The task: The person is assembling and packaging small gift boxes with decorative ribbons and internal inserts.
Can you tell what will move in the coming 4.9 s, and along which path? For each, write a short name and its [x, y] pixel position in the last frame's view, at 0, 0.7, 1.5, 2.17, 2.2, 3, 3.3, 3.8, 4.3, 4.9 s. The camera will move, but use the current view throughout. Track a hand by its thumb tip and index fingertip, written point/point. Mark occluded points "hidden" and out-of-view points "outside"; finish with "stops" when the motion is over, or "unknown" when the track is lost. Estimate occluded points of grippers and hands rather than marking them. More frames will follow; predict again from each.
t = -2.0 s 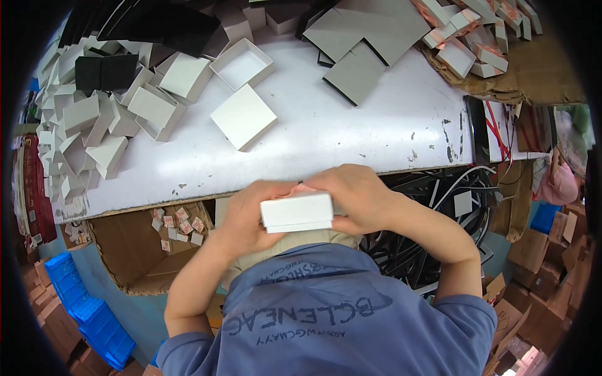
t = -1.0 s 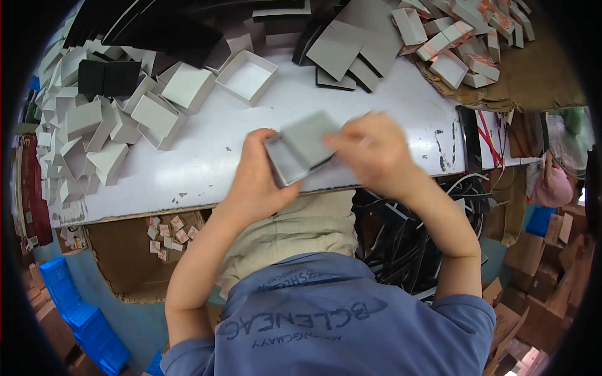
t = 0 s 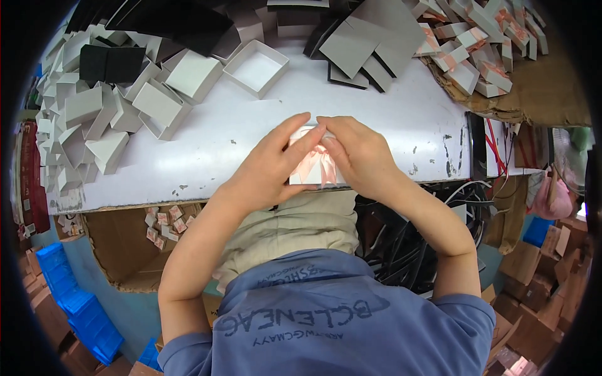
white box base: [315, 169] [164, 246] hidden hidden hidden hidden hidden hidden hidden hidden
box lid with pink bow: [315, 158] [158, 242] hidden hidden hidden hidden hidden hidden hidden hidden
white box base: [256, 69] [256, 69] [302, 162] [311, 165] [313, 166] [197, 237] hidden hidden hidden hidden
grey foam insert: [347, 50] [335, 40] [306, 144] [311, 171] [312, 172] hidden hidden hidden hidden hidden
box lid with pink bow: hidden hidden hidden [330, 129] [323, 131] [199, 227] hidden hidden hidden hidden
white box base: [158, 103] [158, 103] [158, 103] [158, 103] [158, 103] [158, 103] [158, 103] [253, 154] [263, 166] [306, 178]
grey foam insert: [345, 76] [345, 76] [345, 76] [345, 76] [345, 76] [345, 76] [347, 55] [298, 125] [265, 164] hidden
box lid with pink bow: hidden hidden hidden hidden hidden [410, 81] [410, 81] [410, 81] [414, 86] [300, 169]
left hand: [312, 192]/[317, 125] [176, 253]/[146, 236] [308, 178]/[300, 118] [309, 190]/[287, 118] [313, 188]/[287, 112] [206, 246]/[189, 220] [181, 189]/[127, 148] [258, 179]/[233, 137] [263, 199]/[274, 176] [299, 196]/[314, 143]
right hand: [326, 141]/[321, 125] [361, 52]/[347, 33] [326, 173]/[307, 161] [350, 99]/[347, 99] [331, 105]/[327, 112] [350, 91]/[343, 68] [358, 69]/[355, 59] [333, 141]/[319, 125] [424, 109]/[419, 73] [320, 194]/[303, 164]

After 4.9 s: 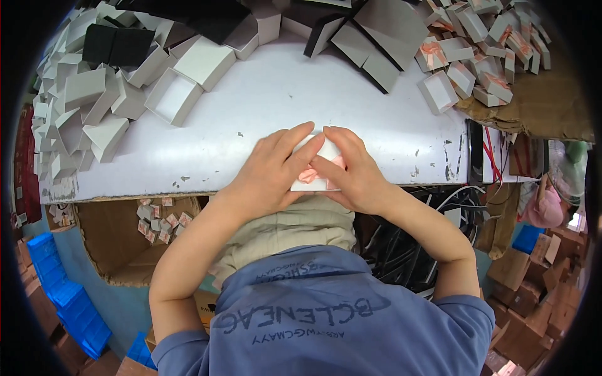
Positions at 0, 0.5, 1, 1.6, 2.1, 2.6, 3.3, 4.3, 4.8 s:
white box base: [313, 173] [176, 226] hidden hidden hidden hidden hidden hidden hidden
box lid with pink bow: [314, 163] [170, 217] hidden hidden hidden hidden hidden hidden hidden
white box base: [173, 97] [173, 97] [187, 117] [286, 146] [257, 158] [295, 174] [162, 228] hidden hidden
grey foam insert: hidden hidden [374, 57] [288, 143] [255, 157] hidden hidden hidden hidden
box lid with pink bow: [438, 92] [438, 92] [438, 92] [438, 92] [437, 96] [294, 164] [157, 227] hidden hidden
white box base: [205, 62] [205, 62] [205, 62] [205, 62] [205, 62] [205, 62] [205, 62] [267, 165] [271, 161]
grey foam insert: hidden hidden hidden [329, 127] [319, 104] [319, 104] [314, 102] [269, 161] [269, 161]
grey foam insert: hidden hidden [327, 71] [285, 66] stops
grey foam insert: hidden hidden [350, 64] [254, 83] stops
left hand: [303, 191]/[323, 139] [179, 239]/[147, 201] [193, 141]/[180, 135] [295, 181]/[307, 140] [262, 188]/[264, 152] [288, 194]/[303, 134] [154, 235]/[122, 199] [273, 199]/[279, 163] [271, 187]/[259, 135]
right hand: [323, 190]/[310, 159] [352, 62]/[360, 31] [380, 62]/[372, 45] [340, 144]/[325, 123] [426, 114]/[433, 104] [298, 162]/[296, 128] [330, 122]/[316, 87] [350, 120]/[350, 107] [446, 80]/[466, 82]

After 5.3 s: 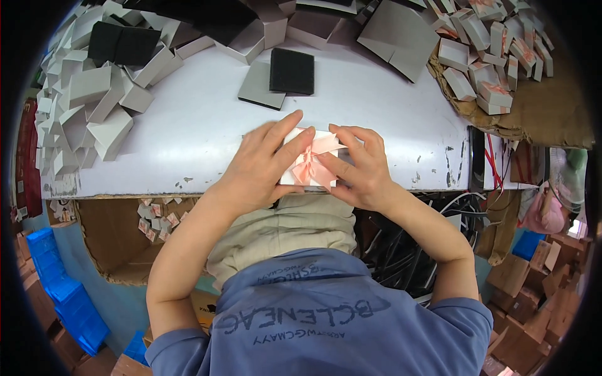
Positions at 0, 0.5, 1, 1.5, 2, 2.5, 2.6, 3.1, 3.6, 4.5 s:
white box base: [306, 171] [234, 230] hidden hidden hidden hidden hidden hidden hidden hidden
box lid with pink bow: [311, 157] [228, 215] hidden hidden hidden hidden hidden hidden hidden hidden
grey foam insert: [292, 71] [292, 71] [334, 66] [346, 117] [285, 148] [278, 166] [280, 168] [290, 173] [301, 179] hidden
white box base: hidden hidden [114, 118] [209, 142] [273, 161] [276, 167] [278, 169] [310, 189] [304, 176] [208, 245]
box lid with pink bow: [459, 85] [459, 85] [459, 85] [459, 85] [459, 85] [461, 87] [451, 97] [323, 189] [336, 163] [203, 235]
white box base: hidden hidden hidden [259, 105] [326, 97] stops
left hand: [295, 184]/[313, 133] [232, 243]/[219, 209] [126, 128]/[103, 106] [175, 132]/[196, 138] [285, 189]/[270, 118] [269, 198]/[289, 173] [274, 200]/[294, 170] [300, 211]/[323, 148] [300, 199]/[282, 125] [208, 257]/[197, 231]
right hand: [330, 181]/[321, 155] [276, 227]/[267, 189] [327, 74]/[338, 52] [350, 131]/[339, 114] [298, 186]/[292, 178] [449, 100]/[453, 96] [446, 105]/[453, 100] [323, 165]/[323, 155] [334, 192]/[347, 126] [325, 173]/[325, 138]

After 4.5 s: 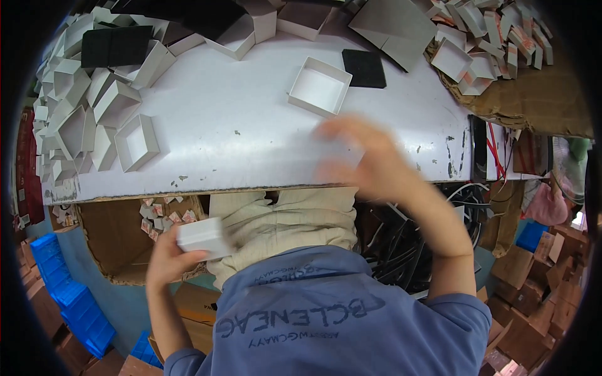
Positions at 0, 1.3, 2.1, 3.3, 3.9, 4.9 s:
grey foam insert: [364, 69] [299, 146] hidden hidden hidden hidden
white box base: [320, 87] [285, 144] [304, 168] hidden hidden hidden
box lid with pink bow: [451, 59] [459, 62] [300, 160] hidden hidden hidden
white box base: [136, 143] [136, 143] [136, 143] [147, 138] [282, 137] [332, 112]
grey foam sheet: [392, 28] [392, 28] [392, 28] [388, 26] [357, 57] [403, 88]
left hand: [206, 255]/[195, 229] [293, 186]/[305, 152] [296, 188]/[311, 130] [163, 153]/[149, 148] [263, 161]/[276, 100] [314, 124]/[364, 73]
right hand: [321, 168]/[320, 131] [433, 71]/[440, 62] [316, 148]/[310, 115] [391, 64]/[387, 35] [339, 95]/[336, 61] [398, 127]/[386, 99]

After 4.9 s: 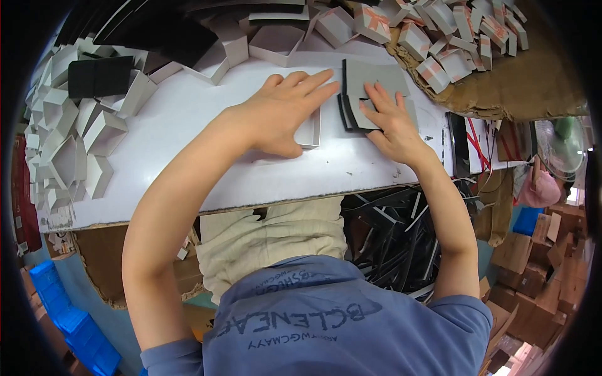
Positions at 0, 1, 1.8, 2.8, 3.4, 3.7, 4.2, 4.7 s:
white box base: [306, 127] [295, 153] [289, 163] hidden hidden hidden hidden hidden
white box base: hidden hidden hidden [88, 157] [239, 174] [222, 174] [267, 172] [272, 175]
grey foam insert: hidden [363, 106] [363, 106] [314, 120] [233, 165] [215, 175] [257, 177] hidden
box lid with pink bow: [336, 26] [336, 26] [336, 26] [336, 26] [336, 26] [336, 26] [271, 137] [270, 161]
left hand: [291, 140]/[334, 85] [302, 181]/[289, 111] [287, 180]/[277, 104] [110, 172]/[94, 146] [252, 196]/[218, 140] [235, 203]/[236, 171] [264, 191]/[229, 124] [265, 186]/[262, 133]
right hand: [375, 133]/[359, 107] [315, 168]/[300, 156] [308, 180]/[292, 141] [333, 143]/[327, 107] [275, 191]/[252, 174] [316, 60]/[320, 59] [272, 118]/[270, 114] [273, 146]/[270, 131]

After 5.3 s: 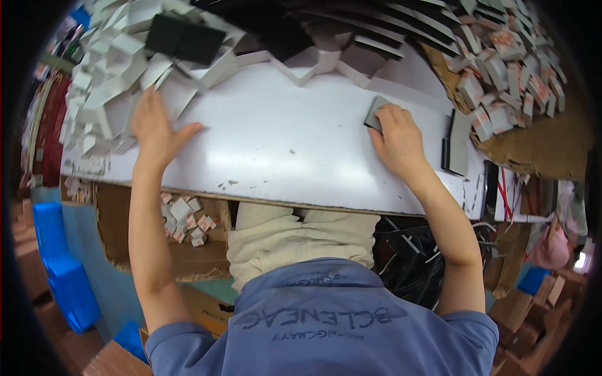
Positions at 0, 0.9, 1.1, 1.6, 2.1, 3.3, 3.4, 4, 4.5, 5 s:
grey foam insert: [379, 113] [289, 159] [329, 168] hidden hidden hidden hidden hidden hidden hidden
white box base: [174, 92] [291, 161] [331, 169] [341, 180] [214, 216] hidden hidden hidden hidden hidden
box lid with pink bow: [481, 123] [488, 124] [394, 137] [349, 170] [204, 212] hidden hidden hidden hidden hidden
grey foam insert: [455, 156] [455, 156] [455, 156] [455, 156] [460, 146] [313, 151] [322, 154] [297, 181] [302, 160] hidden
grey foam insert: [459, 126] [459, 126] [459, 126] [459, 126] [462, 123] [397, 139] [389, 145] stops
white box base: hidden hidden hidden hidden hidden [302, 168] [312, 170] [285, 188] [290, 167] [270, 192]
box lid with pink bow: hidden hidden hidden hidden hidden hidden hidden [491, 80] [451, 83] [277, 190]
left hand: [192, 123]/[164, 93] [282, 196]/[296, 170] [317, 193]/[322, 139] [326, 201]/[346, 142] [227, 238]/[202, 207] [301, 190]/[293, 136] [317, 200]/[309, 137] [287, 218]/[296, 197] [289, 195]/[303, 177] [278, 212]/[243, 127]
right hand: [373, 132]/[380, 116] [485, 133]/[490, 127] [407, 118]/[404, 106] [345, 156]/[346, 143] [443, 138]/[460, 121] [343, 170]/[319, 148] [319, 191]/[296, 174] [502, 67]/[506, 68] [432, 90]/[462, 66] [289, 221]/[262, 197]

